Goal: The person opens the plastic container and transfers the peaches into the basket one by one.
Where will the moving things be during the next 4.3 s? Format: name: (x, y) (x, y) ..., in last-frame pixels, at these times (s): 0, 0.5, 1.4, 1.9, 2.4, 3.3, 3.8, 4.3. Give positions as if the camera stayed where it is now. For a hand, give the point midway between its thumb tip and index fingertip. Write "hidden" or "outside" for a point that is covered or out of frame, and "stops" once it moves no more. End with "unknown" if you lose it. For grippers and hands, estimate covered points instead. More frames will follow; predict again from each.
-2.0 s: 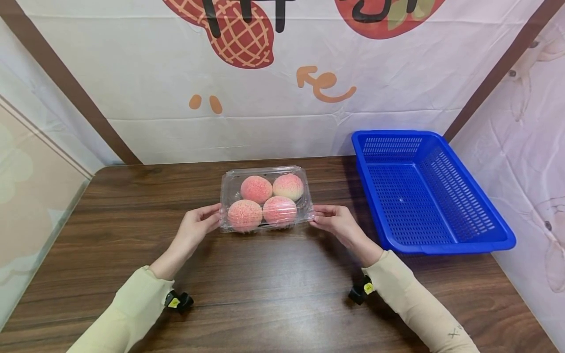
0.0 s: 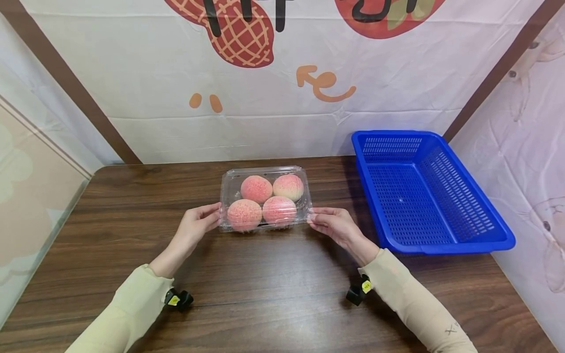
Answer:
clear plastic clamshell container: (266, 199) (265, 183) (265, 175) stops
right hand: (299, 214) (299, 214) (298, 213) (298, 211) (297, 206) (284, 200) (274, 203) (269, 207)

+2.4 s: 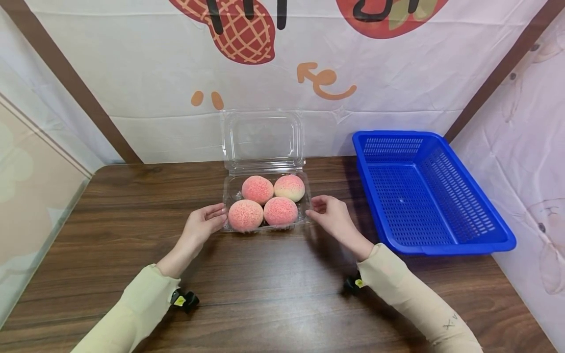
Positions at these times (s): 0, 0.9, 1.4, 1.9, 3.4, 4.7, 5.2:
right hand: (298, 206) (285, 200) (275, 203) (269, 207) (259, 209) (259, 206) (259, 202)

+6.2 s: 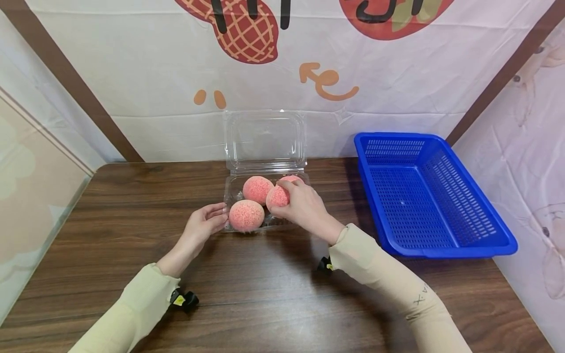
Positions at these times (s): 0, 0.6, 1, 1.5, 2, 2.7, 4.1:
pink peach: (282, 200) (283, 196) (284, 192) (287, 189) (291, 185) (294, 183) (305, 178)
right hand: (262, 196) (263, 191) (264, 186) (267, 185) (273, 180) (276, 179) (287, 172)

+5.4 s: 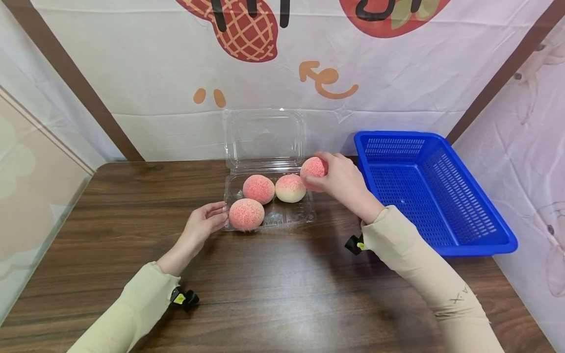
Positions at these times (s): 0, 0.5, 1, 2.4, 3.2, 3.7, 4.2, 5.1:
pink peach: (315, 174) (320, 172) (325, 170) (342, 166) (353, 160) (358, 159) (364, 158) (376, 156)
right hand: (298, 165) (302, 164) (309, 162) (326, 156) (338, 150) (343, 149) (349, 147) (362, 144)

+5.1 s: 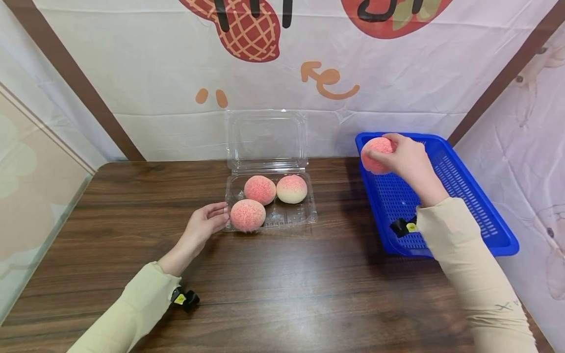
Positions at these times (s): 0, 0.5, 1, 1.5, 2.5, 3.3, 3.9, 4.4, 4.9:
pink peach: (378, 156) (385, 155) (392, 155) (397, 157) (401, 164) (400, 170) (395, 177) (392, 181) (390, 185)
right hand: (363, 144) (371, 142) (378, 141) (384, 144) (387, 155) (386, 163) (381, 170) (378, 173) (374, 178)

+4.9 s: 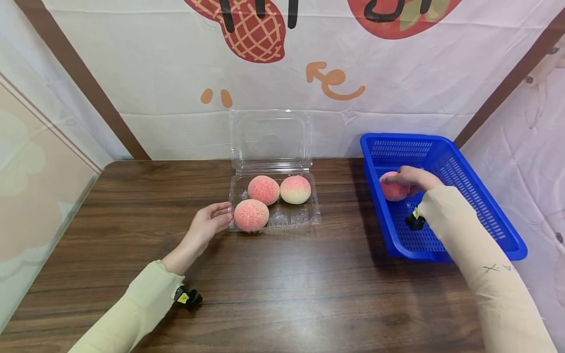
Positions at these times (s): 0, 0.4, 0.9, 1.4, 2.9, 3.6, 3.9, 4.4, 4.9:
right hand: (378, 179) (377, 181) (384, 173) (387, 165) (370, 150) (356, 149) (349, 150) (337, 152) (326, 154)

